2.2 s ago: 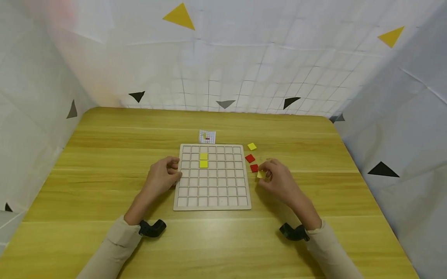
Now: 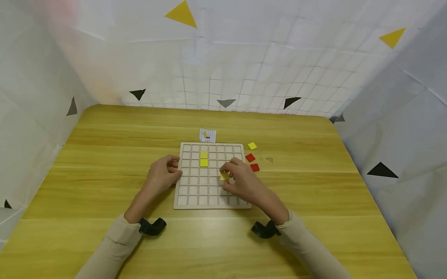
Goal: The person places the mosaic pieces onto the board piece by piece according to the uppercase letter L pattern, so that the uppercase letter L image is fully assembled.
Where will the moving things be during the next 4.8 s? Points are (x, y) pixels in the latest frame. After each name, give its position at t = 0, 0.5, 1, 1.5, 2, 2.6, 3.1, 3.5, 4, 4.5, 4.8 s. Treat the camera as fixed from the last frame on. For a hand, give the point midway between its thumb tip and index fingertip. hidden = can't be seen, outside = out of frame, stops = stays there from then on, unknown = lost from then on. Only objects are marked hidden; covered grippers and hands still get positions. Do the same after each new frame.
yellow square tile: (224, 176) (217, 175) (209, 173) (204, 172) stops
right hand: (227, 178) (219, 176) (211, 175) (207, 174) (206, 173) (206, 173) (208, 172) (215, 172) (224, 177) (232, 178) (237, 179)

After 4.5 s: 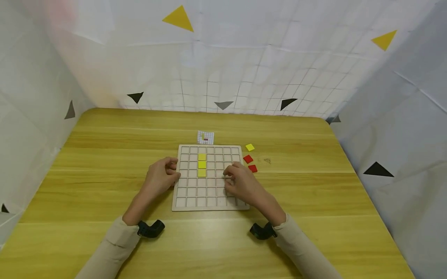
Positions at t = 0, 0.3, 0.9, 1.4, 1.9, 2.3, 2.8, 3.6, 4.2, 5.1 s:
right hand: (230, 180) (236, 181) (246, 183) (256, 183) (265, 181) (267, 175) (268, 168) (265, 157) (260, 150) (255, 146)

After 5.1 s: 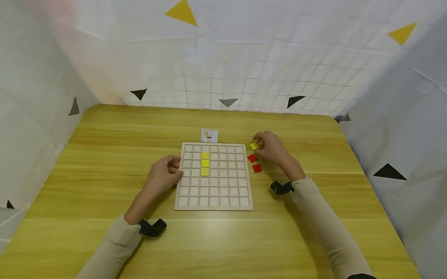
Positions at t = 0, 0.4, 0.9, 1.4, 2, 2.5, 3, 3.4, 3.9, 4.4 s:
yellow square tile: (254, 146) (254, 146) (255, 146) (261, 149) (268, 156) (270, 162) (271, 167) (271, 171) (267, 176) (259, 181)
right hand: (260, 145) (257, 147) (259, 148) (264, 151) (272, 158) (274, 164) (276, 169) (276, 173) (271, 178) (264, 182)

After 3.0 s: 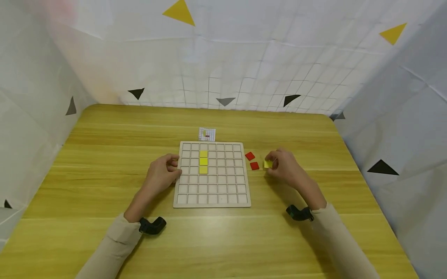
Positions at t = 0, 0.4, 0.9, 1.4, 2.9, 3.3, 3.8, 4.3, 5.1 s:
yellow square tile: (268, 164) (268, 169) (264, 173) (256, 178) (228, 178) (220, 177) (211, 178) (205, 179) (203, 179)
right hand: (272, 166) (272, 170) (268, 175) (261, 179) (232, 181) (224, 179) (215, 180) (208, 180) (206, 181)

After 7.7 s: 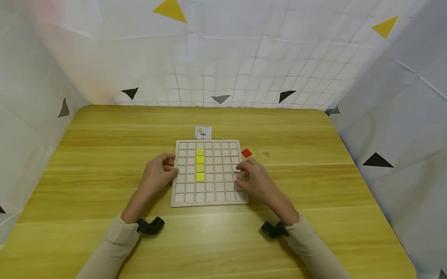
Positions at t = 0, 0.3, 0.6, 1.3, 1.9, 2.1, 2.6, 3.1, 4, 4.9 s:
red square tile: (251, 162) (251, 162) (251, 162) (251, 162) (251, 162) (251, 163) (251, 164) (252, 165) (250, 165) (234, 171)
right hand: (242, 175) (250, 173) (255, 173) (257, 164) (254, 164) (254, 164) (253, 165) (255, 166) (253, 167) (236, 173)

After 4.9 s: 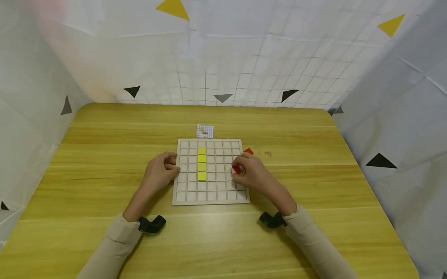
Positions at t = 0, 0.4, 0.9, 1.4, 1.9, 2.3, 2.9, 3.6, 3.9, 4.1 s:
red square tile: (236, 170) (227, 173) (220, 175) (214, 176) stops
right hand: (238, 172) (229, 175) (221, 177) (215, 178) (214, 178) (213, 178) (221, 174) (238, 167) (245, 164) (248, 161)

